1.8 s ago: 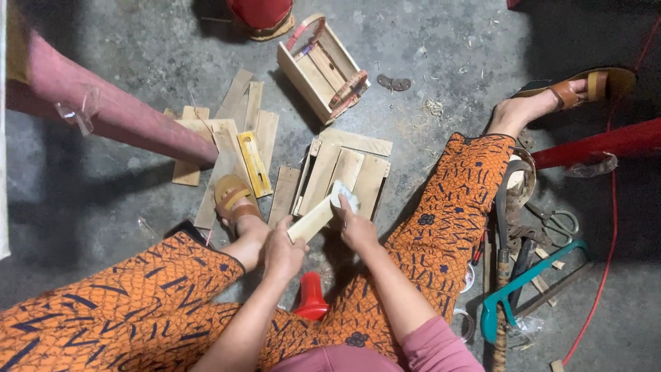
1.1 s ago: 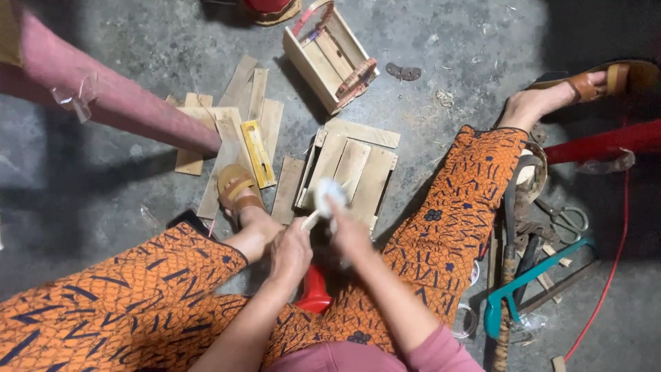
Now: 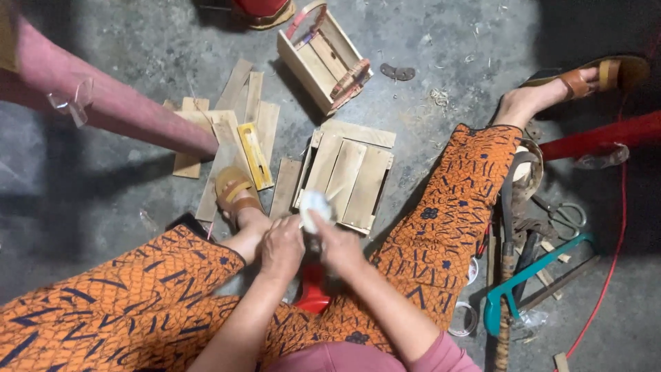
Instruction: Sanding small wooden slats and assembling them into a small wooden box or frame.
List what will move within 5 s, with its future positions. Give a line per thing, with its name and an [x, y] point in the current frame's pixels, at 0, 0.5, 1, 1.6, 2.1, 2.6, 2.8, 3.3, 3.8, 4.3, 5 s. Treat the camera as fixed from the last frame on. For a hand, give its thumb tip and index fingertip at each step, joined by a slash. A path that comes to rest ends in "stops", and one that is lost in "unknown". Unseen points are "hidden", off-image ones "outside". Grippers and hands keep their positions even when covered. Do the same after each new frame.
pale wooden slat: [327, 198] [318, 212] [319, 206] [316, 205] [318, 208] [317, 202] [317, 204] [311, 210] [311, 208] stops
sandpaper piece, maroon with white back: [315, 209] [340, 193] [355, 179] [347, 181] [348, 186] [361, 183] [355, 183] [342, 186] [329, 187] [341, 181] [333, 186]
left hand: [296, 227]/[302, 222] [298, 230]/[306, 223] [300, 226]/[306, 218] [318, 217]/[308, 210] [315, 222]/[306, 214] [313, 229]/[300, 202] [302, 224]/[296, 212] [309, 229]/[283, 196] [296, 225]/[302, 214] [297, 224]/[304, 213] [300, 219]/[305, 210]
right hand: [324, 239]/[310, 209] [343, 227]/[335, 191] [351, 208]/[347, 176] [344, 214]/[342, 180] [341, 215]/[342, 182] [352, 204]/[357, 183] [346, 206]/[349, 178] [342, 213]/[339, 188] [340, 213]/[328, 187] [341, 210]/[335, 180] [329, 221]/[329, 185]

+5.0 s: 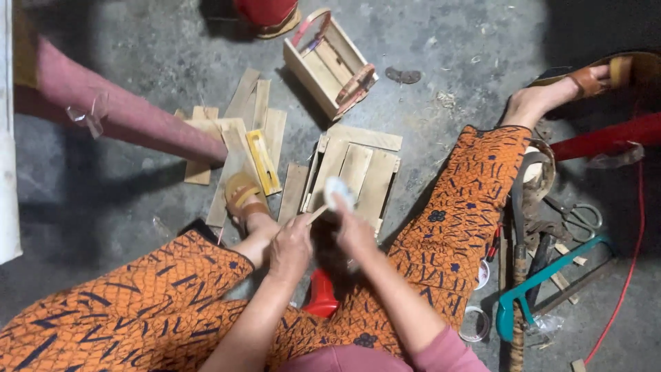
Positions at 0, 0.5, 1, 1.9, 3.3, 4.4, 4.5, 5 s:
sandpaper piece, maroon with white back: [339, 194] [346, 186] [329, 197] [357, 188] [348, 190] [309, 210] [342, 195] [337, 204]
left hand: [307, 227]/[311, 217] [305, 226]/[308, 216] [306, 226]/[310, 218] [312, 228]/[315, 206] [311, 226]/[314, 222] [285, 219]/[284, 214] [288, 223]/[286, 215] [290, 220]/[295, 222]
right hand: [335, 228]/[334, 193] [343, 219]/[340, 183] [331, 232]/[325, 197] [351, 216]/[349, 183] [348, 214]/[340, 188] [322, 239]/[311, 216] [343, 221]/[337, 191] [334, 237]/[333, 206]

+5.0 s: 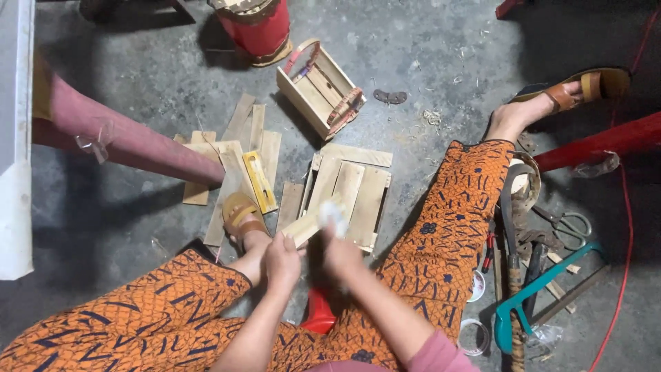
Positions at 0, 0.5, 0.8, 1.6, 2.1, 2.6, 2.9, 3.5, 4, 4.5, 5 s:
pale wooden slat: [309, 225] [313, 215] [315, 221] [315, 228] [308, 236] [318, 242] [270, 208] [329, 228] [350, 203] [337, 214] [331, 221]
sandpaper piece, maroon with white back: [333, 217] [308, 236] [371, 204] [346, 207] [319, 222] [336, 209] [350, 208] [353, 207] [330, 211] [331, 213] [355, 201]
left hand: [287, 235]/[292, 237] [284, 233]/[280, 231] [295, 236]/[292, 229] [301, 242]/[294, 218] [298, 254]/[266, 217] [300, 248]/[303, 234] [244, 226]/[243, 207] [317, 238]/[310, 221] [310, 221]/[327, 222] [306, 218]/[318, 213] [306, 222]/[315, 218]
right hand: [331, 250]/[330, 220] [307, 275]/[307, 236] [356, 224]/[361, 229] [355, 237]/[351, 208] [318, 223]/[323, 218] [340, 226]/[335, 213] [353, 225]/[353, 203] [360, 233]/[355, 209] [316, 216]/[313, 215] [329, 221]/[330, 207] [363, 231]/[352, 199]

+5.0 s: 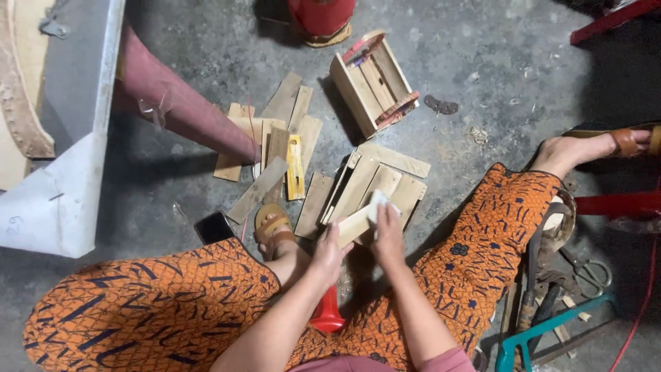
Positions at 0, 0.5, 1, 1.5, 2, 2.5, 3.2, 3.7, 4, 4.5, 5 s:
pale wooden slat: [356, 223] [357, 221] [354, 221] [355, 222] [358, 220] [346, 197] [338, 184] [309, 171] [327, 170] stops
sandpaper piece, maroon with white back: [381, 206] [386, 203] [374, 207] [381, 209] [368, 220] [438, 213] [430, 217] [425, 223] [417, 220] [445, 209] [450, 218]
square slatted wooden box: [374, 199] [374, 199] [374, 199] [374, 199] [374, 199] [374, 199] [374, 199] [374, 199] [366, 201] [377, 211] [387, 221]
left hand: [332, 219]/[340, 215] [334, 223]/[338, 215] [337, 240]/[332, 219] [335, 241]/[334, 222] [334, 243]/[334, 226] [326, 232]/[316, 213] [305, 203]/[306, 199] [286, 199]/[284, 193] [334, 212]/[331, 189] [331, 183]/[313, 188] [335, 196]/[338, 191]
right hand: [383, 238]/[379, 203] [386, 237]/[391, 201] [371, 228]/[368, 202] [375, 231]/[374, 203] [360, 242]/[358, 218] [417, 218]/[425, 216] [427, 209]/[428, 224] [426, 215]/[423, 226] [419, 212]/[410, 221] [442, 208]/[434, 215] [442, 213]/[427, 214]

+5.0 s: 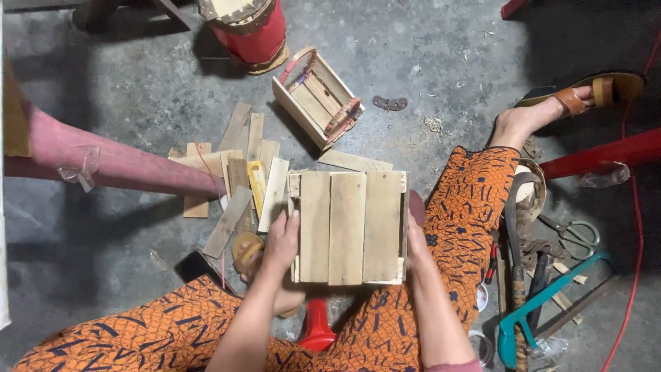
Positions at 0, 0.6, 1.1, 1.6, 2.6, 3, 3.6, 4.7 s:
sandpaper piece, maroon with white back: [415, 209] [418, 192] [403, 208] [412, 218] [386, 203] [424, 204] [392, 214] [381, 202]
square slatted wooden box: [347, 227] [356, 263] [328, 264] [341, 271] [336, 259] [330, 267] [328, 255] [346, 206]
left hand: [292, 215]/[299, 208] [305, 240]/[308, 210] [268, 232]/[275, 236] [275, 229]/[287, 235] [282, 233]/[292, 233] [299, 234]/[300, 235] [261, 201]/[255, 213] [267, 224]/[251, 216]
right hand: [405, 206]/[395, 210] [399, 206]/[397, 212] [402, 220]/[381, 215] [412, 224]/[397, 215] [384, 227]/[374, 225] [410, 200]/[390, 203] [383, 211]/[367, 229] [375, 223]/[379, 203]

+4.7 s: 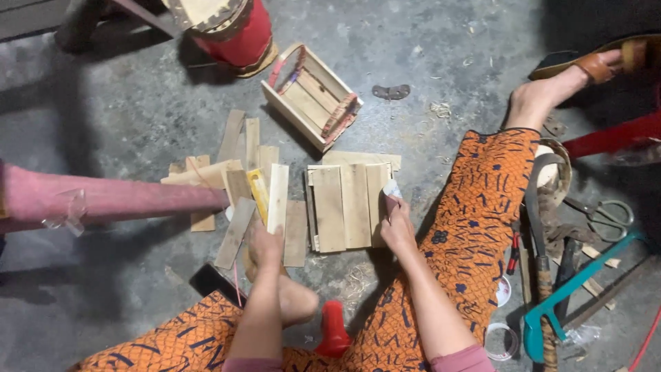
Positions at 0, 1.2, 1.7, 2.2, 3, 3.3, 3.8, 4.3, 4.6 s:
pale wooden slat: [277, 199] [325, 262] [324, 246] [299, 238] [310, 224] [331, 236] [333, 246] [346, 240] [345, 247]
sandpaper piece, maroon with white back: [391, 196] [347, 217] [345, 223] [371, 175] [382, 221] [372, 231] [364, 210] [343, 242] [391, 210]
left hand: [280, 228]/[264, 221] [315, 277]/[316, 252] [315, 274]/[314, 254] [306, 271]/[298, 253] [312, 264]/[303, 245] [319, 268]/[319, 247] [324, 265]/[331, 250] [316, 264]/[322, 250] [319, 266]/[327, 250]
right hand: [387, 219]/[389, 198] [358, 230]/[349, 219] [351, 242]/[341, 217] [374, 190]/[367, 171] [378, 214]/[378, 211] [387, 254]/[373, 230] [361, 224]/[358, 205] [331, 253]/[329, 251] [385, 221]/[374, 206]

